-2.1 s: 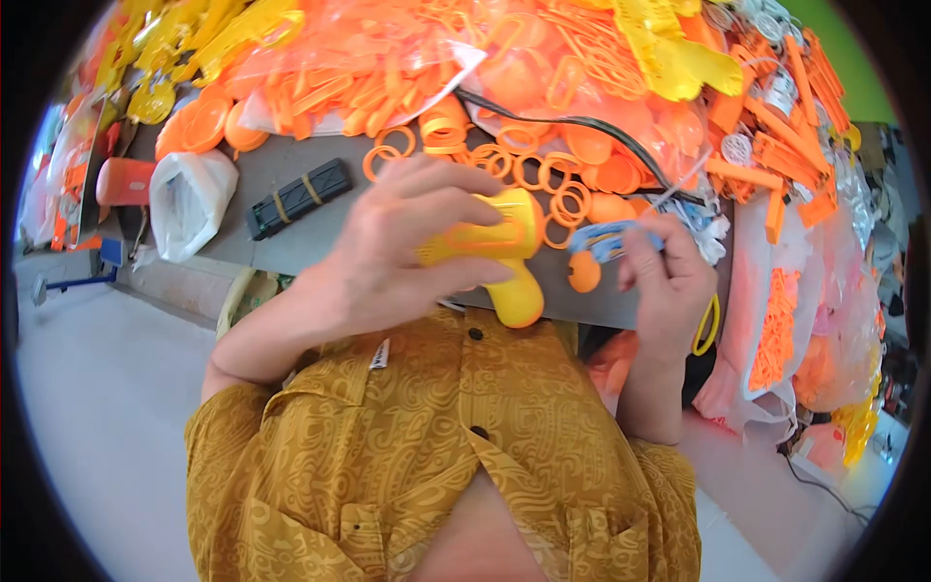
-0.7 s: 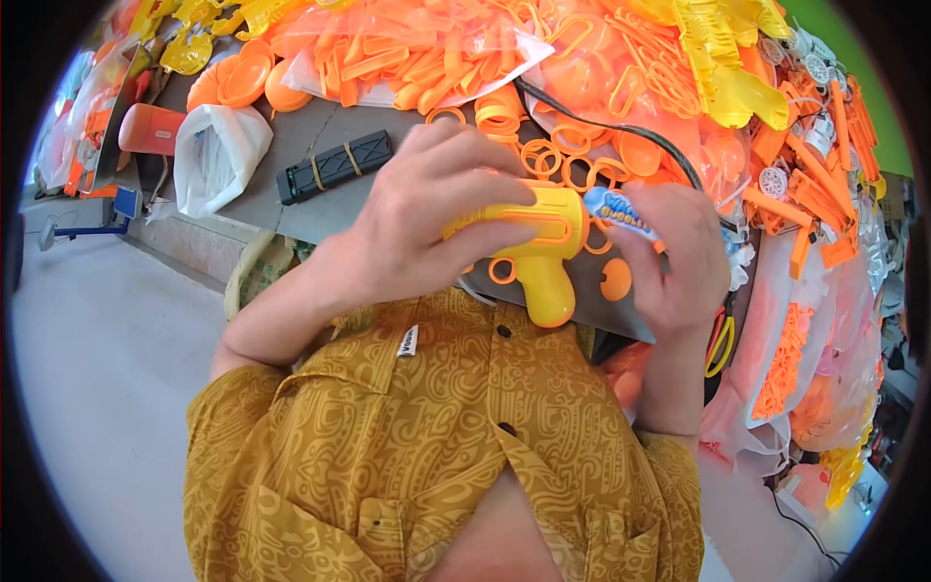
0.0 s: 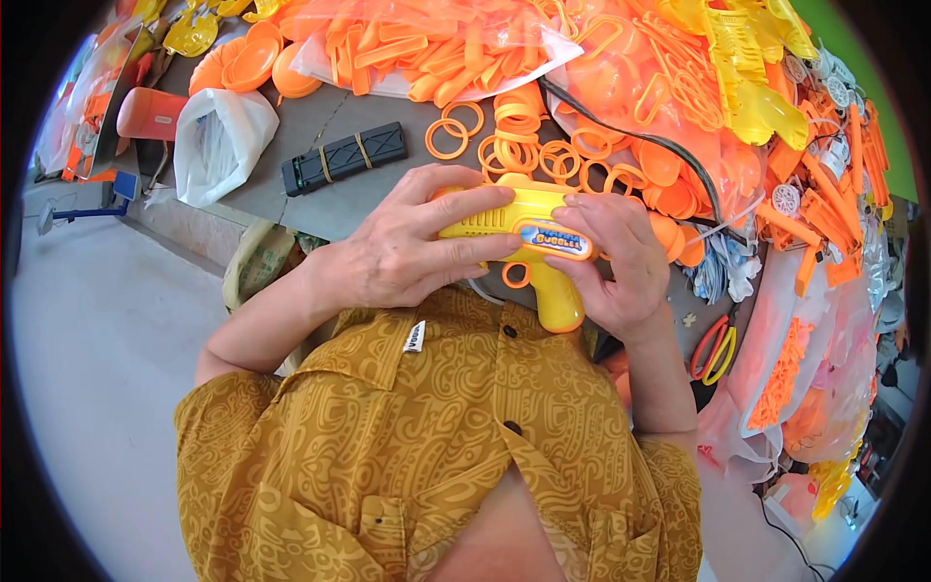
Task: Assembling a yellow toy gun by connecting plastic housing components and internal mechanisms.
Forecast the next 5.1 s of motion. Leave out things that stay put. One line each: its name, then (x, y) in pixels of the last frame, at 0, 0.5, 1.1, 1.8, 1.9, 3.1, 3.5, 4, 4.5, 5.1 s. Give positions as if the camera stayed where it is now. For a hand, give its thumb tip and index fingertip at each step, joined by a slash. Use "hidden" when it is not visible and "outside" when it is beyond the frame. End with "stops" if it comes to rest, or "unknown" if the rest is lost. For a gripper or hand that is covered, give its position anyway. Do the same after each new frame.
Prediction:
assembled yellow toy gun: (527, 233) (526, 231) (531, 233) (530, 236) (527, 238) (292, 300) (305, 278) hidden hidden hidden
blue logo sticker: (554, 240) (555, 240) (551, 237) (536, 239) (533, 241) (283, 288) hidden hidden hidden hidden
yellow gun housing half: (754, 99) (754, 99) (754, 99) (754, 99) (754, 99) (754, 99) (754, 99) (754, 99) (754, 99) (733, 106)
left hand: (478, 274)/(519, 245) (477, 265)/(533, 243) (473, 266)/(529, 242) (474, 269)/(522, 200) (475, 268)/(519, 188) (287, 306)/(293, 287) (286, 271)/(272, 268) (301, 31)/outside outside (649, 114)/(644, 29)
right hand: (554, 254)/(570, 208) (542, 259)/(553, 212) (578, 241)/(570, 189) (566, 240)/(582, 197) (563, 241)/(579, 193) (407, 309)/(378, 235) (483, 292)/(465, 235) (589, 303)/(588, 259) (691, 252)/(703, 224) (760, 151)/(765, 147)

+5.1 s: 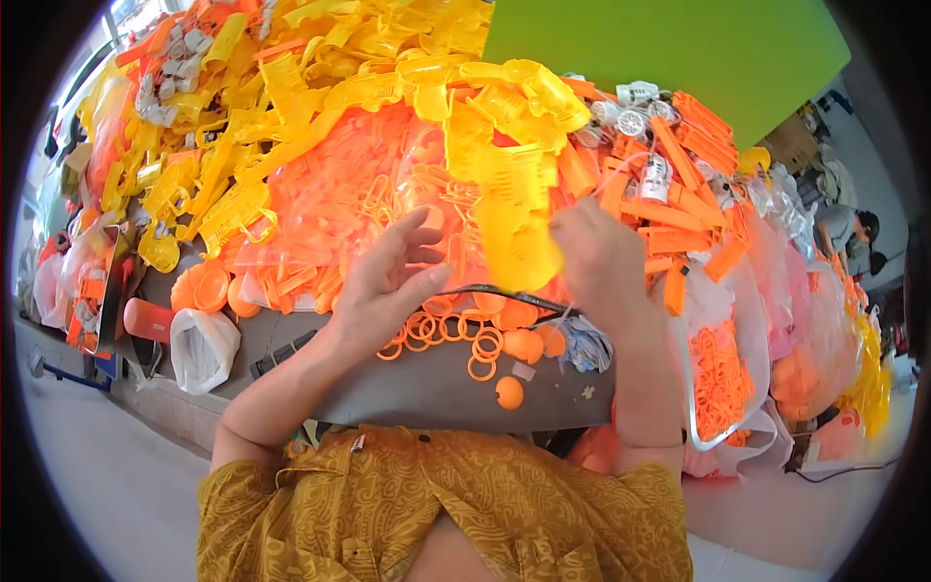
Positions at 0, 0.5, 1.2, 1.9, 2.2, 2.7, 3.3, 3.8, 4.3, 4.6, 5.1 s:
yellow gun housing half: (516, 226) (410, 384) (431, 362) (407, 365) (407, 365) (407, 365) (407, 365) (407, 365) (407, 365) (407, 365) (425, 391)
white motor mechanism with tube: hidden hidden hidden (467, 155) (345, 204) (346, 153) (385, 187) (394, 219) (416, 271) (436, 339) (430, 336)
orange battery compartment: hidden hidden (687, 111) (570, 110) (525, 154) (493, 135) (438, 246) stops
left hand: (445, 276)/(432, 212) (399, 364)/(406, 353) (413, 350)/(414, 332) (468, 199)/(419, 125) (366, 224)/(363, 163) (336, 156)/(369, 147) (386, 188)/(413, 193) (388, 215)/(420, 223) (419, 301)/(425, 284) (429, 373)/(434, 345) (438, 357)/(442, 346)
right hand: (563, 239)/(564, 233) (538, 343)/(547, 330) (676, 124)/(690, 123) (574, 90)/(553, 92) (529, 147)/(506, 138) (507, 152)/(506, 133) (483, 241)/(478, 238) (474, 267)/(433, 286) (450, 298)/(441, 280) (447, 380)/(455, 376) (465, 353)/(472, 361)

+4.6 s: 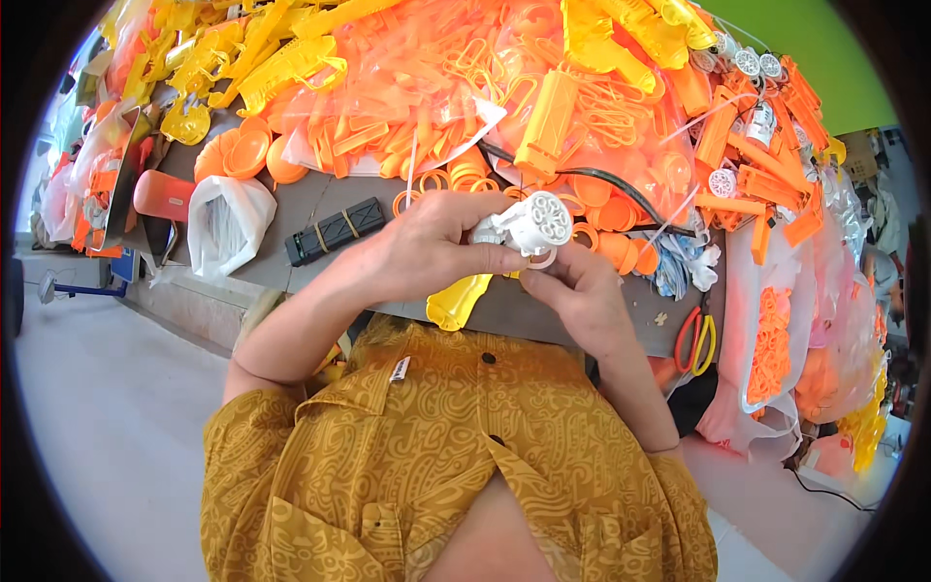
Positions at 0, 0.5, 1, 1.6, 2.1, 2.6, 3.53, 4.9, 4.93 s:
yellow gun housing half: (465, 288) (507, 287) (504, 282) (501, 285) (496, 289) (485, 310) (474, 296) (468, 245) (468, 245)
white motor mechanism with tube: (529, 226) (516, 223) (514, 216) (518, 214) (519, 213) (552, 231) (538, 225) (553, 230) (551, 229)
left hand: (518, 265)/(523, 234) (525, 249)/(525, 237) (522, 242)/(520, 230) (524, 240)/(521, 226) (523, 243)/(521, 231) (539, 252)/(542, 217) (521, 251)/(524, 210) (491, 182)/(530, 174) (483, 189)/(521, 179)
right hand: (526, 278)/(534, 275) (545, 251)/(551, 262) (536, 259)/(551, 263) (534, 259)/(544, 264) (535, 259)/(544, 264) (537, 247)/(548, 229) (535, 290)/(534, 254) (598, 226)/(575, 194) (596, 227)/(573, 195)

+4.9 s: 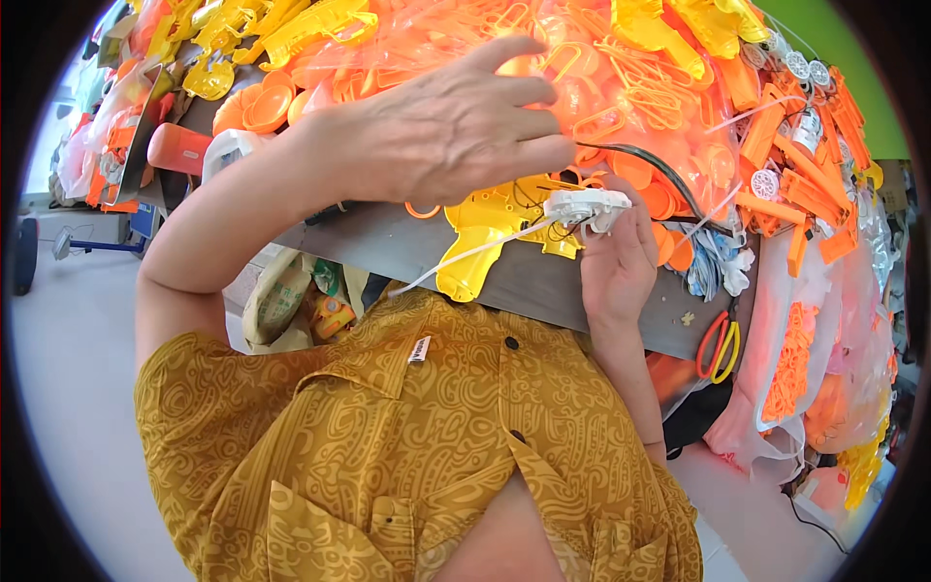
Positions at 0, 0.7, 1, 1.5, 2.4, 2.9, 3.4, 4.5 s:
yellow gun housing half: (498, 215) (498, 215) (491, 195) (459, 184) stops
white motor mechanism with tube: (585, 208) (567, 200) (550, 192) (540, 181) (535, 195) (535, 198) (535, 202) (541, 203)
orange battery compartment: hidden (399, 264) (428, 258) (421, 248) (432, 213) (409, 212) (415, 214) (442, 180)
left hand: (516, 156)/(558, 149) (472, 217)/(467, 180) (455, 272)/(464, 185) (420, 321)/(473, 174) (437, 232)/(435, 159) (429, 220)/(436, 150) (434, 223)/(445, 183) (457, 191)/(460, 159)
right hand: (633, 211)/(611, 175) (620, 204)/(593, 169) (599, 201)/(582, 168) (592, 192)/(573, 159) (589, 204)/(569, 167) (585, 207)/(570, 168) (576, 208)/(568, 172) (592, 208)/(571, 173)

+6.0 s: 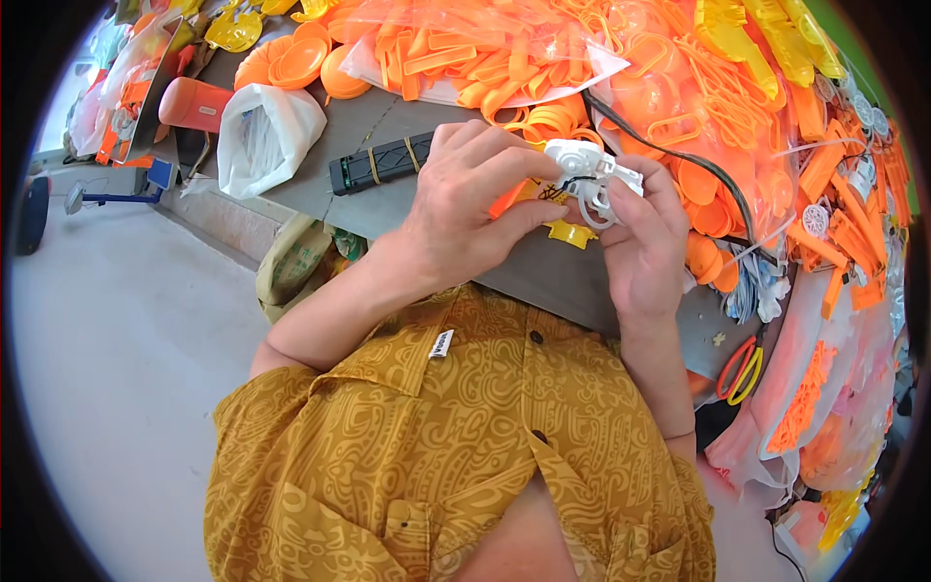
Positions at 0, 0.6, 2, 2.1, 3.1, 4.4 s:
yellow gun housing half: (553, 204) (554, 209) (582, 210) (585, 199) (550, 177) (576, 211)
white motor mechanism with tube: (592, 172) (577, 170) (567, 207) (567, 203) (540, 138) (603, 202)
orange battery compartment: (506, 198) hidden (470, 235) (479, 243) (467, 233) (479, 261)
left hand: (542, 204)/(545, 176) (538, 216)/(539, 208) (522, 194)/(556, 144) (522, 190)/(557, 141) (507, 173)/(531, 108) (559, 204)/(605, 161)
right hand: (624, 183)/(611, 160) (575, 180)/(585, 163) (563, 251)/(605, 167) (570, 244)/(616, 157) (544, 218)/(588, 100) (576, 253)/(629, 160)

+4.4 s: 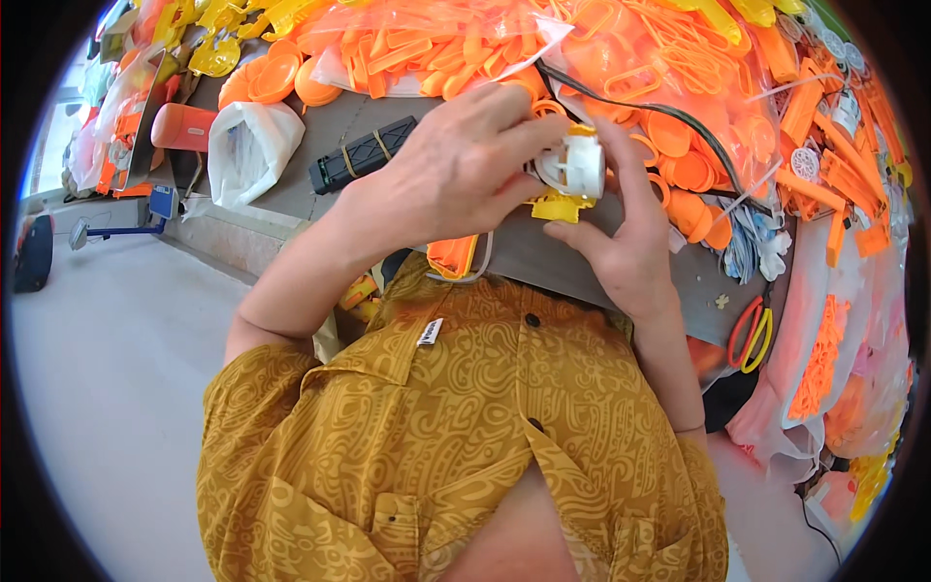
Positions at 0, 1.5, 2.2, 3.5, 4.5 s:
yellow gun housing half: (553, 182) (514, 151) stops
orange battery compartment: (458, 240) (489, 189) stops
red and yellow scissors: (752, 327) (752, 327) (757, 312) (573, 355) (575, 353)
left hand: (530, 175)/(567, 124) (501, 293)/(502, 266) (532, 318)/(530, 310) (547, 318)/(544, 322) (542, 316)/(539, 319)
right hand: (556, 224)/(596, 122) (531, 339)/(532, 311) (755, 324)/(776, 301) (556, 383)/(577, 325) (566, 371)/(577, 328)

